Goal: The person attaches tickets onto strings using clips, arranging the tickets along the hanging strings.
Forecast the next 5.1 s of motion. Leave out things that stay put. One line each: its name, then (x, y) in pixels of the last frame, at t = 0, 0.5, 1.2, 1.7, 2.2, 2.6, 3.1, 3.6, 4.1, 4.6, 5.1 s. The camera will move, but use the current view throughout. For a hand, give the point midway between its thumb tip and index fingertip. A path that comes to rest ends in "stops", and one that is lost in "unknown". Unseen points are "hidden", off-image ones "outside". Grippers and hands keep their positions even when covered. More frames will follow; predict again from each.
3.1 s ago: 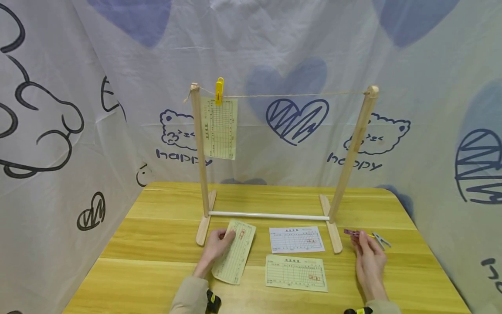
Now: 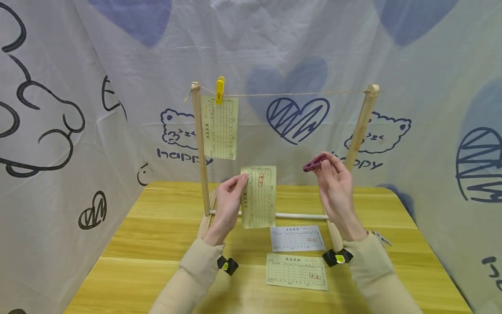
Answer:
pale yellow paper ticket: (258, 197) (258, 192) (258, 184) (258, 176) (257, 170) (257, 165) (259, 159) (261, 154) (260, 149) (259, 145) (259, 144)
maroon clothespin: (315, 164) (309, 152) (305, 135) (298, 123) (293, 108) (290, 98) (285, 90) (280, 87) (278, 83) (274, 84) (271, 82)
left hand: (247, 175) (246, 169) (245, 161) (245, 153) (244, 146) (243, 141) (245, 135) (247, 129) (247, 124) (246, 121) (246, 120)
right hand: (317, 157) (311, 144) (306, 128) (299, 117) (292, 103) (288, 93) (284, 86) (280, 80) (276, 77) (272, 75) (269, 73)

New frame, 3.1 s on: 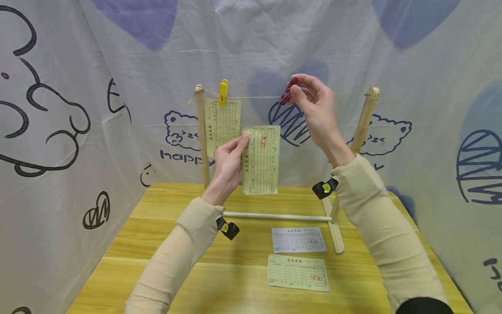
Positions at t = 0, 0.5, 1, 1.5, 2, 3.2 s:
pale yellow paper ticket: (261, 160) (263, 155) (262, 150) (262, 146) (262, 145) (261, 142)
maroon clothespin: (287, 92) (282, 89) (280, 86) (276, 86) (274, 85) (266, 88)
left hand: (247, 136) (249, 131) (249, 126) (248, 123) (248, 121) (248, 118)
right hand: (286, 88) (282, 83) (278, 80) (275, 78) (271, 76) (263, 77)

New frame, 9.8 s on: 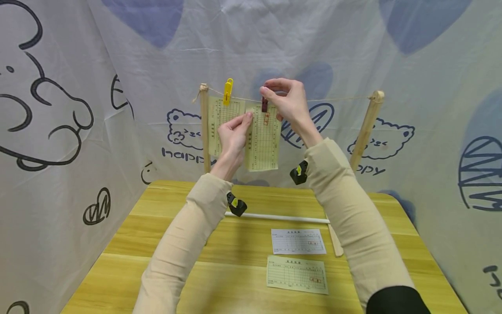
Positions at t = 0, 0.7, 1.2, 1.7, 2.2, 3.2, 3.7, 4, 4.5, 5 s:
white paper ticket: (298, 242) (298, 242) (298, 242) (298, 242) (298, 242) (298, 241) (281, 241) (265, 241) (260, 242) (247, 245)
left hand: (250, 115) (248, 117) (247, 120) (239, 164) (256, 217) (272, 227) (253, 229) (239, 232) (252, 231) (243, 236)
right hand: (260, 91) (261, 90) (262, 90) (297, 135) (327, 216) (341, 235) stops

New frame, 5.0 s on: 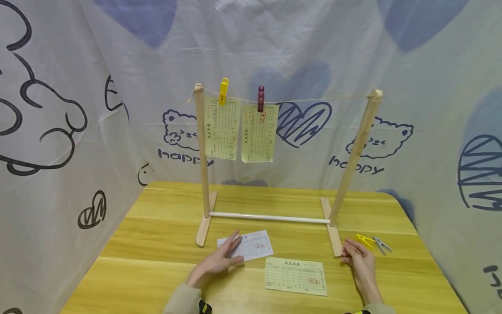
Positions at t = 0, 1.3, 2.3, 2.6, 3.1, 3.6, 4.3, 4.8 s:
white paper ticket: (245, 247) (235, 249) (233, 250) stops

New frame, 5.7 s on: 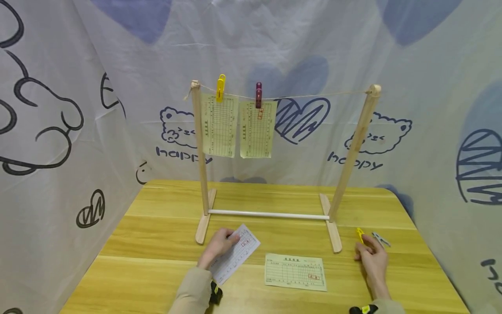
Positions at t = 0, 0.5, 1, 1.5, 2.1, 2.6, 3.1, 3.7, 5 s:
white paper ticket: (234, 253) (234, 253) (234, 253) (234, 253) (234, 253) (234, 253) (235, 252) (248, 243) (276, 215)
yellow clothespin: (362, 236) (355, 236) (351, 237) (350, 238) (352, 237) (354, 234) (354, 232) (351, 224) (337, 196)
left hand: (239, 233) (239, 233) (239, 233) (239, 233) (239, 233) (239, 233) (239, 232) (246, 218) (268, 198)
right hand: (353, 235) (352, 234) (346, 235) (345, 236) (348, 234) (353, 231) (354, 224) (353, 217) (339, 189)

